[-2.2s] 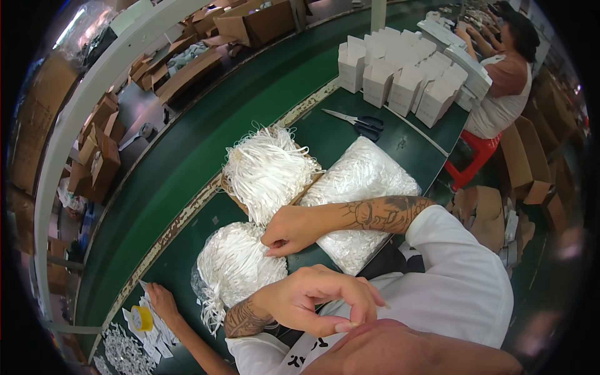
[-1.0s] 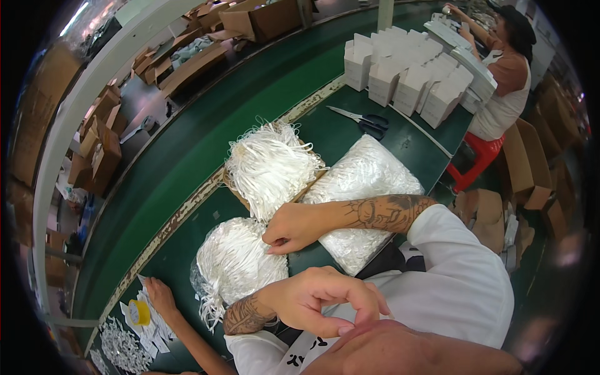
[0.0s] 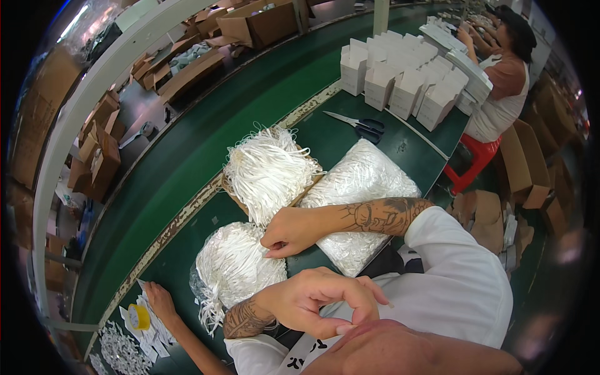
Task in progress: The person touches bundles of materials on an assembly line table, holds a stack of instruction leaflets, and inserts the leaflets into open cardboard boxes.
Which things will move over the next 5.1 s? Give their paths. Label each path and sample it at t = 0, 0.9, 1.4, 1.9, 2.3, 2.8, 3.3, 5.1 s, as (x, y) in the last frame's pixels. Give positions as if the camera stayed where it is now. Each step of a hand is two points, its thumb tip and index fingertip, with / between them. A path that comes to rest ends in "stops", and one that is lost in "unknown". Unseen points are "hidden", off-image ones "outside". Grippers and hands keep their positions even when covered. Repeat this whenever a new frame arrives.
left hand: (347, 334)/(355, 325) (378, 310)/(385, 305) (399, 367)/(472, 296) (339, 365)/(361, 338) (328, 366)/(324, 359) outside/(298, 365) (315, 372)/(300, 364) outside/(312, 369)

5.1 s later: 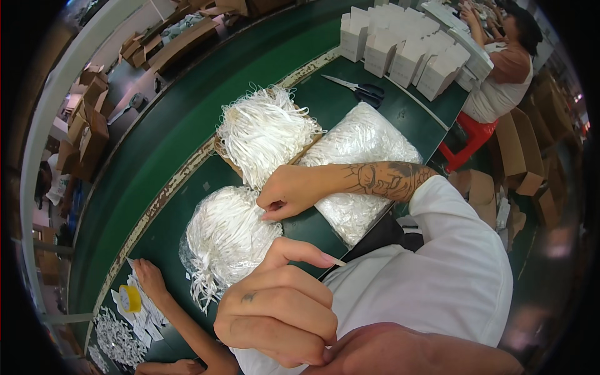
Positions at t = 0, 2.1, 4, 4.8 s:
left hand: (316, 362)/(328, 346) (318, 359)/(329, 343) (313, 358)/(327, 344) (316, 362)/(351, 350)

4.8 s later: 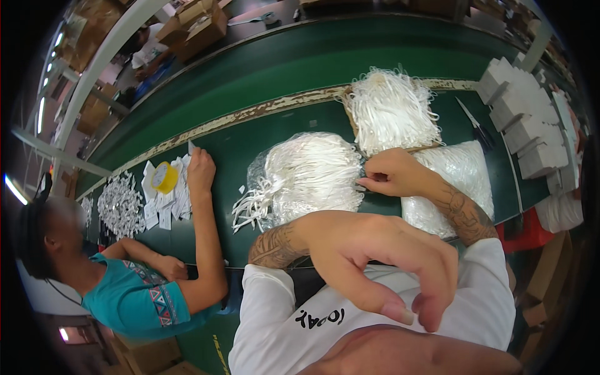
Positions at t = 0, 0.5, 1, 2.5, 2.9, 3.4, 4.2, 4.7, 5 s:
left hand: (393, 325)/(423, 327) (385, 337)/(405, 331) (380, 340)/(396, 332) (369, 336)/(384, 328) (381, 330)/(396, 326) (378, 311)/(440, 328) (370, 302)/(434, 316) (367, 305)/(436, 313) (368, 310)/(442, 312)

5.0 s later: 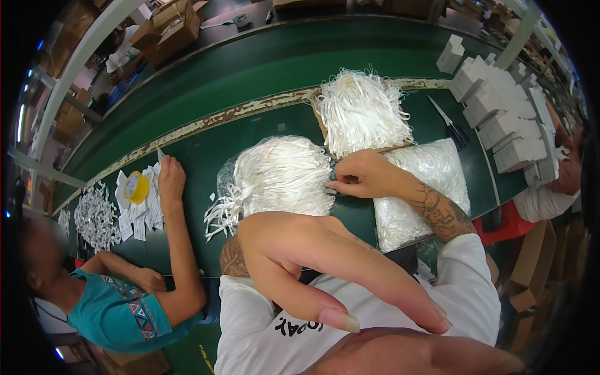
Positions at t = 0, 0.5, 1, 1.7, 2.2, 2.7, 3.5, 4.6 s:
left hand: (337, 322)/(417, 318) (335, 325)/(413, 323) (261, 353)/(445, 298) (266, 346)/(432, 245) (254, 348)/(423, 271) (260, 347)/(435, 250) (273, 333)/(433, 249) (377, 335)/(388, 338)

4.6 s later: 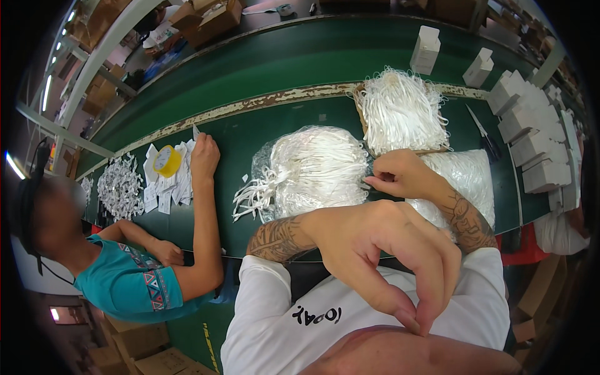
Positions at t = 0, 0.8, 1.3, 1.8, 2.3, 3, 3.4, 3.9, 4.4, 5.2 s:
left hand: (401, 328)/(411, 333) (406, 327)/(422, 330) (388, 340)/(401, 332) (393, 336)/(404, 329) (398, 332)/(413, 325) (390, 340)/(400, 333) (392, 337)/(406, 329) (383, 338)/(398, 331) (387, 337)/(399, 330) (406, 309)/(427, 306)

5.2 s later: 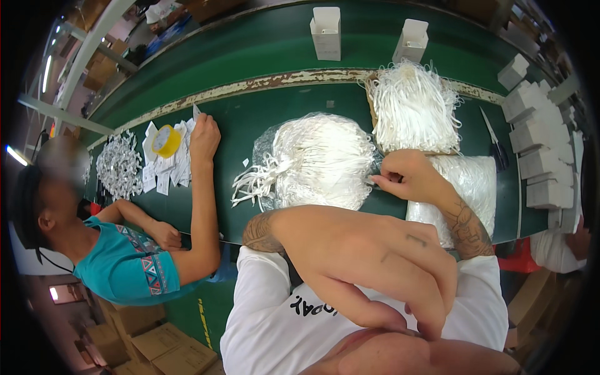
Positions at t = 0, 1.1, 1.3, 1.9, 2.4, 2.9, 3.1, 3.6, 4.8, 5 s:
left hand: (398, 336)/(417, 337) (381, 316)/(388, 312) (331, 314)/(337, 321) (356, 186)/(346, 169) (337, 190)/(339, 174) (332, 181)/(337, 171) (331, 180)/(335, 169) (321, 151)/(320, 145) (184, 163)/(181, 164) (185, 164)/(181, 165)
right hand: (379, 181)/(395, 180) (382, 180)/(396, 178) (382, 181)/(397, 179) (384, 185)/(398, 183) (375, 197)/(391, 193) (370, 195)/(385, 192) (371, 195)/(385, 192) (386, 191)/(399, 188) stops

